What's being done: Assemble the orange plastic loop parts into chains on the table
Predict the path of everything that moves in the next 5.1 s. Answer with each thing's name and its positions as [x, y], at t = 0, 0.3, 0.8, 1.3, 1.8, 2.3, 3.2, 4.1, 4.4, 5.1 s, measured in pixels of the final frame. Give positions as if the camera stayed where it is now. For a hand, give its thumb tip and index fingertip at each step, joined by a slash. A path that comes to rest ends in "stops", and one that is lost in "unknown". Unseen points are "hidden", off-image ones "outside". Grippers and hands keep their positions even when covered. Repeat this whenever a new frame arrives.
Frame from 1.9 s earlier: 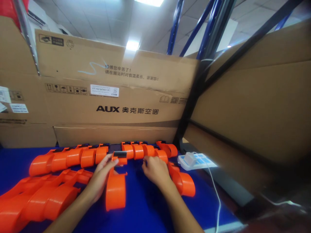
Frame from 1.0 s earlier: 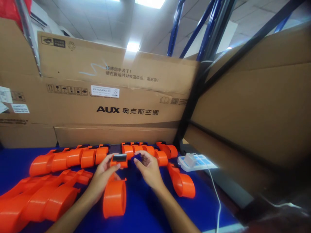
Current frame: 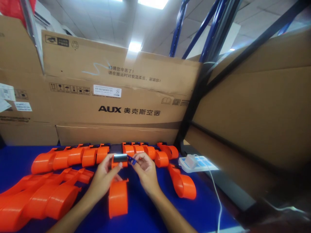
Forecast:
orange plastic loop part: [118, 194] [118, 193] [118, 194] [117, 200] [115, 206] [110, 186] hidden [118, 189] [131, 179] [131, 177]
blue plastic side plate: [132, 161] [129, 162] [128, 164] [131, 163] [126, 168] hidden hidden [112, 155] [117, 159] [118, 160]
left hand: [123, 163]/[120, 155] [122, 163]/[120, 155] [124, 165]/[120, 155] [125, 166]/[122, 154] [127, 170]/[129, 160] [113, 154]/[120, 153] unknown
right hand: [132, 161]/[136, 160] [129, 164]/[133, 165] [129, 166]/[131, 170] [135, 161]/[134, 156] [129, 164]/[130, 162] [128, 162]/[127, 171] [125, 166]/[128, 175] [128, 162]/[128, 158] [135, 159]/[132, 153] [133, 162]/[130, 155]

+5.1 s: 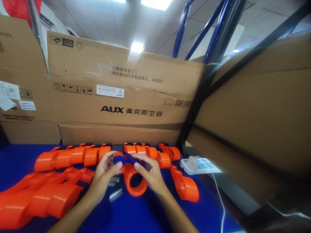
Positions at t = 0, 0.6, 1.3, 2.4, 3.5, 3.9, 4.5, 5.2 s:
orange plastic loop part: [133, 177] [127, 176] [116, 165] [135, 163] [22, 140] [21, 151] [20, 167] [20, 167]
blue plastic side plate: [132, 159] [132, 163] [130, 169] [145, 148] hidden hidden hidden hidden
left hand: [121, 162]/[118, 151] [116, 164]/[114, 148] [120, 162]/[115, 152] [130, 178]/[126, 153] [25, 134]/[21, 132] unknown
right hand: [135, 163]/[133, 155] [131, 172]/[131, 154] [127, 178]/[129, 156] [147, 158]/[140, 149] [145, 154]/[133, 160] [144, 155]/[132, 162] [144, 155]/[132, 162] [142, 156]/[131, 163]

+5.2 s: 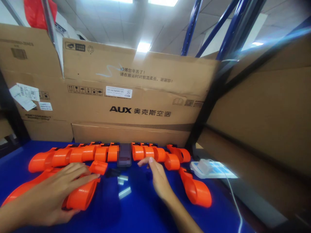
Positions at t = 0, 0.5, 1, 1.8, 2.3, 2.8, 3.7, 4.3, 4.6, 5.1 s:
orange plastic loop part: [84, 191] [124, 201] [132, 193] [110, 176] [112, 178] [113, 179] [122, 192] [125, 192] [124, 189] [118, 187]
small metal blade: [124, 193] [124, 193] [124, 193] [124, 193] [126, 189] [126, 192] [142, 158] [139, 156] [138, 154] [128, 151]
left hand: [74, 202]/[96, 175] [113, 214]/[136, 191] [139, 165]/[140, 158] [114, 150]/[114, 148] [115, 151]/[114, 148] [117, 152]/[116, 148] [125, 162]/[125, 154] [126, 162]/[124, 154] [125, 160]/[123, 153] [123, 158]/[122, 151]
right hand: [151, 157]/[140, 163] [136, 164]/[131, 163] [144, 158]/[137, 162] [130, 196]/[129, 192] [130, 192]/[131, 185] [132, 193]/[130, 189] [144, 161]/[143, 156] [145, 160]/[144, 153] [145, 161]/[142, 154] [139, 165]/[135, 155]

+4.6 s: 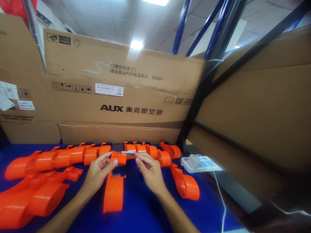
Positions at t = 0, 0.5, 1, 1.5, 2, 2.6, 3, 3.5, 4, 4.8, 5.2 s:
orange plastic loop part: [114, 190] [108, 188] [102, 176] [108, 181] [115, 187] [120, 198] [115, 194] [109, 195] [111, 194] [115, 196] [117, 197]
small metal blade: [128, 153] [119, 150] [109, 142] [114, 146] [120, 152] [124, 158] [122, 154] [119, 155] [119, 155] [120, 157] [121, 158]
black plastic clip strip: hidden hidden hidden hidden [135, 155] [125, 162] [122, 157] [119, 159] [119, 159] [120, 161] [121, 162]
left hand: [116, 160]/[115, 153] [114, 158]/[114, 151] [106, 149]/[106, 145] [111, 154]/[109, 147] [117, 159]/[115, 152] [123, 168]/[123, 158] [119, 163]/[120, 155] [119, 165]/[119, 159] [121, 163]/[120, 157] [122, 164]/[121, 160] [123, 167]/[121, 161]
right hand: [137, 159]/[133, 153] [130, 164]/[126, 154] [122, 178]/[114, 169] [127, 175]/[125, 170] [136, 160]/[136, 154] [130, 165]/[128, 157] [143, 157]/[140, 156] [141, 177]/[141, 170] [135, 179]/[132, 171] [130, 164]/[130, 161] [130, 169]/[131, 173]

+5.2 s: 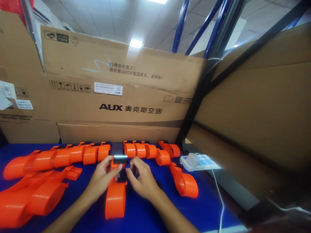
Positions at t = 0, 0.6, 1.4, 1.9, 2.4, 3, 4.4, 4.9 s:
orange plastic loop part: [116, 195] [112, 206] [92, 188] [38, 181] outside stops
orange plastic loop part: [50, 195] [50, 195] [50, 195] [50, 195] [50, 195] [55, 194] [101, 178] [108, 191]
blue plastic side plate: [128, 164] [127, 167] [110, 151] hidden hidden hidden hidden hidden
small metal blade: hidden hidden [113, 174] [113, 174] [113, 174] [113, 174] [119, 175] [127, 156]
left hand: [123, 166]/[121, 160] [125, 169]/[126, 157] [109, 153]/[111, 146] unknown
right hand: [129, 167]/[131, 171] [133, 161]/[128, 156] [137, 155]/[133, 155] [132, 159]/[130, 162] [132, 160]/[131, 166] [128, 163]/[127, 169] [125, 173]/[124, 174] [133, 155]/[133, 159]

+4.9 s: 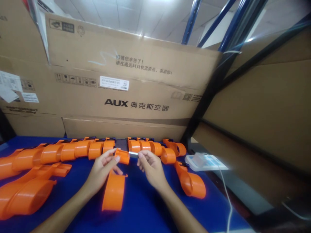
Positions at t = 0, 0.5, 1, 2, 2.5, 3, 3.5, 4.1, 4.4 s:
orange plastic loop part: [114, 188] [114, 189] [121, 189] [93, 167] [108, 175] [118, 186] [119, 189] [121, 191] [119, 193]
small metal blade: [133, 153] [135, 154] [132, 152] [104, 136] [114, 143] [123, 150] [123, 151] stops
black plastic clip strip: hidden hidden hidden hidden [129, 152] [124, 153] [124, 155] stops
left hand: [119, 156]/[119, 148] [119, 156]/[119, 149] [122, 159]/[120, 150] [98, 141]/[97, 146] [110, 147]/[109, 141] [121, 158]/[119, 148] [121, 161]/[120, 150] [122, 163]/[119, 152] [123, 162]/[121, 153]
right hand: [140, 153]/[139, 156] [141, 152]/[140, 156] [137, 154]/[137, 147] [120, 167]/[116, 161] [130, 157]/[131, 155] [129, 155]/[127, 151] [139, 153]/[135, 149] [156, 176]/[154, 170] [149, 176]/[148, 173]

